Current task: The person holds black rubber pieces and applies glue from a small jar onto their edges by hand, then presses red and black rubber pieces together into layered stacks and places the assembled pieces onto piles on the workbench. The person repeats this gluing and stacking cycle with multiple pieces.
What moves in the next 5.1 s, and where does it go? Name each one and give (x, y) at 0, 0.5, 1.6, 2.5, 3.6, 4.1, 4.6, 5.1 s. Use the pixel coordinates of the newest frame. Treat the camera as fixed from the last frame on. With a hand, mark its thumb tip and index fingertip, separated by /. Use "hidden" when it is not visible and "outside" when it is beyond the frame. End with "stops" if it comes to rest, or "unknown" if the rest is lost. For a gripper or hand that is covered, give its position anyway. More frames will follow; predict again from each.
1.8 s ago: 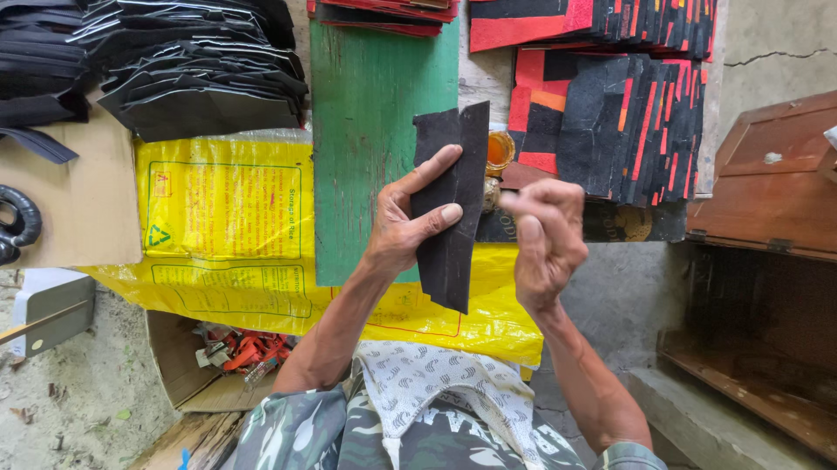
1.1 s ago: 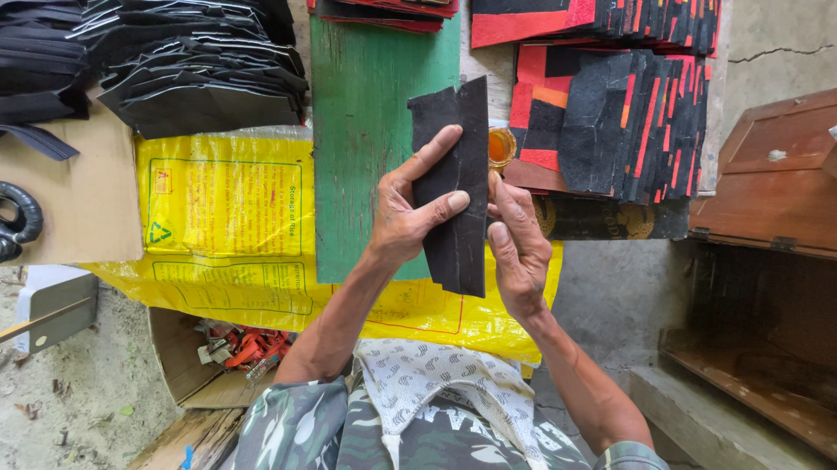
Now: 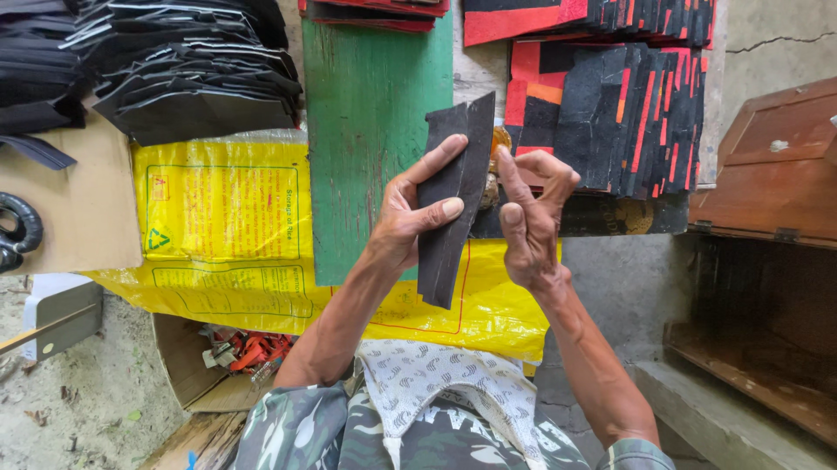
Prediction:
black rubber panel: (455, 193) (458, 206) (451, 187) (436, 148) (447, 132) (444, 127) (440, 123) (431, 112)
left hand: (458, 207)/(459, 141) (459, 222)/(467, 154) (460, 202)/(456, 134) (447, 190)/(444, 161) (461, 209)/(458, 141) (459, 204)/(453, 137) (457, 198)/(447, 131) (457, 188)/(442, 122)
right hand: (505, 211)/(502, 158) (516, 201)/(515, 145) (487, 230)/(486, 178) (514, 171)/(498, 160) (480, 210)/(488, 166) (483, 215)/(481, 186) (490, 219)/(477, 201) (502, 246)/(491, 177)

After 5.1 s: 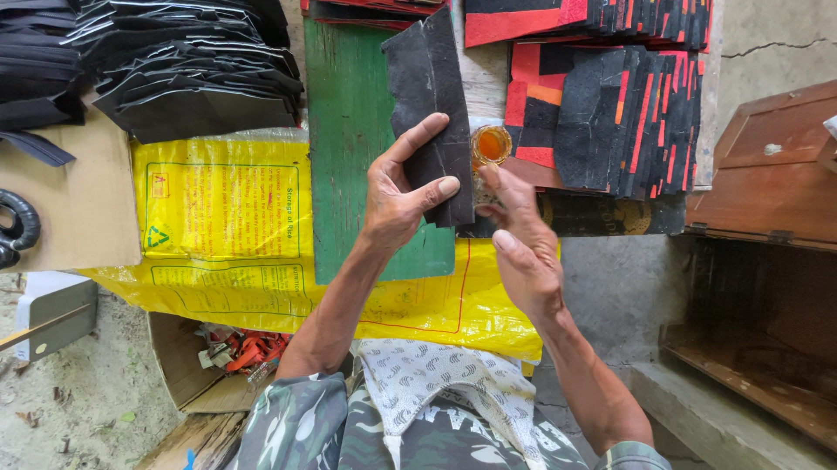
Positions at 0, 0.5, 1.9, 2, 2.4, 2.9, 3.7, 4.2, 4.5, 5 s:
black rubber panel: (432, 111) (434, 111) (421, 105) (419, 107) (445, 126) (462, 137) (457, 134) (458, 134) (454, 129) (448, 123)
left hand: (457, 187)/(442, 122) (461, 187)/(446, 122) (450, 176)/(432, 113) (447, 175)/(430, 112) (454, 201)/(449, 134) (461, 217)/(466, 149) (460, 216)/(462, 146) (461, 217)/(464, 149) (463, 213)/(461, 144) (472, 202)/(458, 135)
right hand: (502, 245)/(491, 176) (507, 237)/(484, 173) (474, 246)/(471, 202) (482, 255)/(469, 223) (497, 215)/(483, 164) (502, 202)/(496, 150) (503, 203)/(494, 158) (496, 203)/(497, 159) (554, 200)/(518, 165) (503, 220)/(495, 169)

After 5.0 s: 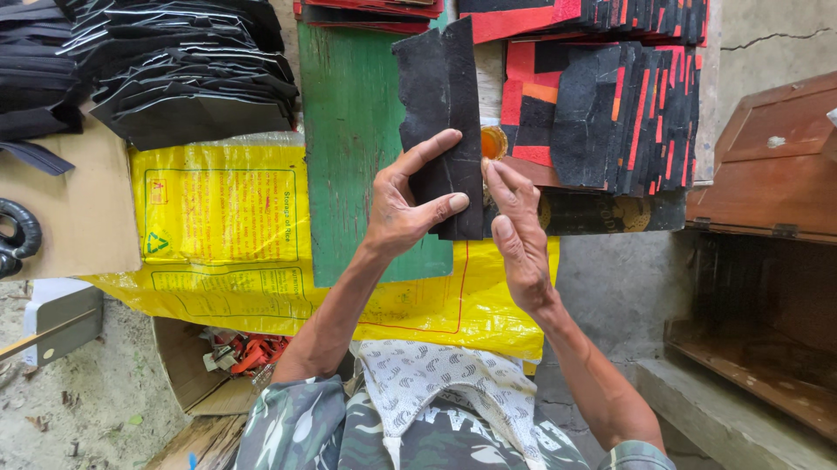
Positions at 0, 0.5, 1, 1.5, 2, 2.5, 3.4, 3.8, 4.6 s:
black rubber panel: (441, 124) (424, 100) (503, 17) outside outside outside stops
red and black patchwork rubber panel: hidden hidden outside outside outside outside outside outside (366, 165)
left hand: (468, 202)/(454, 136) (460, 176)/(436, 113) (500, 95)/(502, 36) outside (540, 2)/outside outside outside outside (314, 205)/(333, 205)
right hand: (500, 220)/(491, 169) (487, 254)/(480, 205) (610, 228)/(613, 189) (551, 250)/(551, 217) (547, 246)/(547, 216) (528, 247)/(540, 223) (495, 41)/outside outside (513, 166)/(492, 147)

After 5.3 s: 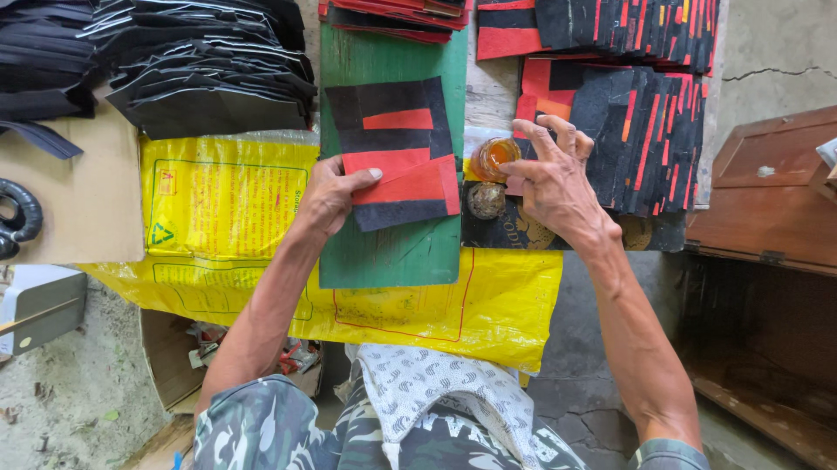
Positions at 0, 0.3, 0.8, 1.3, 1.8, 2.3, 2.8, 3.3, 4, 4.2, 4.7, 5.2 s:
red and black patchwork rubber panel: (391, 154) (395, 150) (403, 169) (452, 212) (453, 233) (455, 236) (453, 232) (444, 217) (446, 227) (445, 227) (441, 217) (435, 198)
left hand: (377, 168)/(376, 160) (387, 164)/(385, 148) (374, 184)/(381, 159) (420, 226)/(421, 185) (421, 235)/(430, 200) (422, 236)/(433, 206) (421, 232)/(429, 199) (418, 223)/(426, 193) (417, 230)/(424, 201) (418, 230)/(425, 200) (416, 224)/(423, 194) (412, 213)/(415, 176)
right hand: (523, 186)/(504, 173) (526, 182)/(503, 171) (523, 176)/(505, 173) (542, 184)/(590, 130) (540, 194)/(569, 157) (539, 191)/(558, 154) (536, 190)/(551, 152) (522, 205)/(535, 170) (538, 183)/(547, 145) (534, 183)/(546, 140) (524, 198)/(536, 152) (512, 218)/(520, 179)

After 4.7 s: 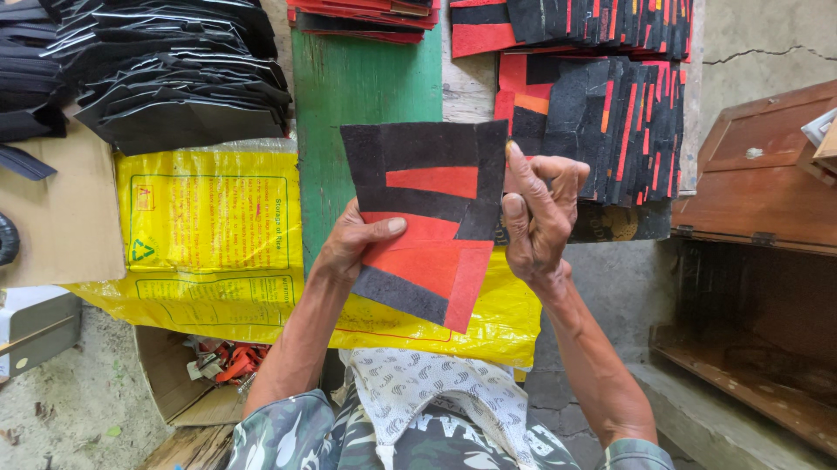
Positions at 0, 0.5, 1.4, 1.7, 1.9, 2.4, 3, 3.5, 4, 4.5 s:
red and black patchwork rubber panel: (425, 218) (418, 199) (414, 188) (412, 188) (415, 194) (424, 216) (432, 230) (429, 229) (419, 206) (398, 178)
left hand: (400, 226)/(407, 195) (396, 215)/(397, 178) (400, 217)/(403, 177) (399, 218)/(401, 175) (401, 223)/(404, 173) (404, 239)/(411, 184) (407, 243)/(418, 194) (405, 241)/(412, 189) (403, 229)/(407, 181) (387, 214)/(381, 161)
right hand: (504, 196)/(513, 149) (493, 217)/(499, 177) (505, 221)/(505, 175) (515, 236)/(504, 194) (511, 218)/(499, 164) (526, 210)/(518, 153) (529, 195)/(524, 135) (526, 191)/(519, 134) (498, 223)/(496, 169) (531, 178)/(503, 173)

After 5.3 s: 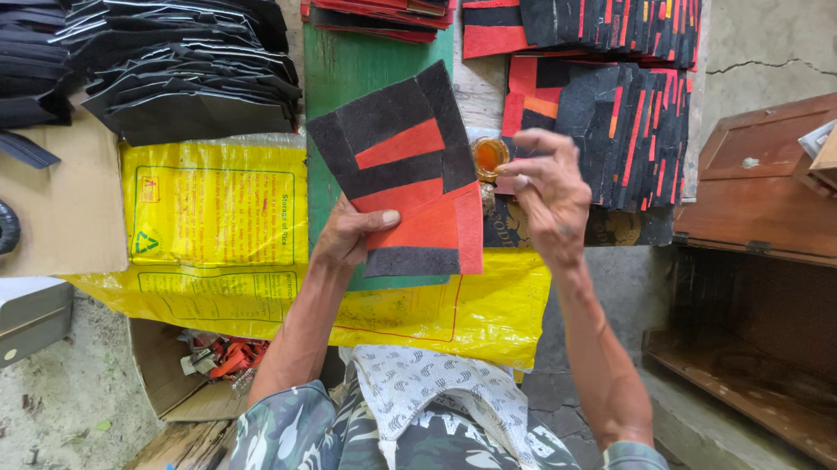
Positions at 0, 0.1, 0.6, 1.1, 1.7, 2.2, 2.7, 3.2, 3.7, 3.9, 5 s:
red and black patchwork rubber panel: (403, 171) (406, 169) (410, 168) (402, 159) (395, 154) (388, 144) (385, 135) (381, 128) (380, 129) (375, 125) (408, 159)
left hand: (394, 217)/(393, 164) (396, 215)/(396, 163) (396, 212)/(397, 166) (393, 205)/(390, 158) (388, 199)/(386, 154) (383, 190)/(381, 148) (381, 184)/(374, 142) (378, 180)/(373, 140) (378, 181)/(371, 140) (376, 178)/(369, 139) (392, 207)/(391, 146)
right hand: (511, 179)/(501, 172) (503, 198)/(504, 166) (497, 208)/(494, 177) (500, 215)/(494, 176) (490, 225)/(485, 175) (488, 238)/(482, 190) (469, 233)/(481, 199) (516, 243)/(508, 194) (503, 252)/(489, 199) (500, 258)/(484, 210) (507, 239)/(484, 186)

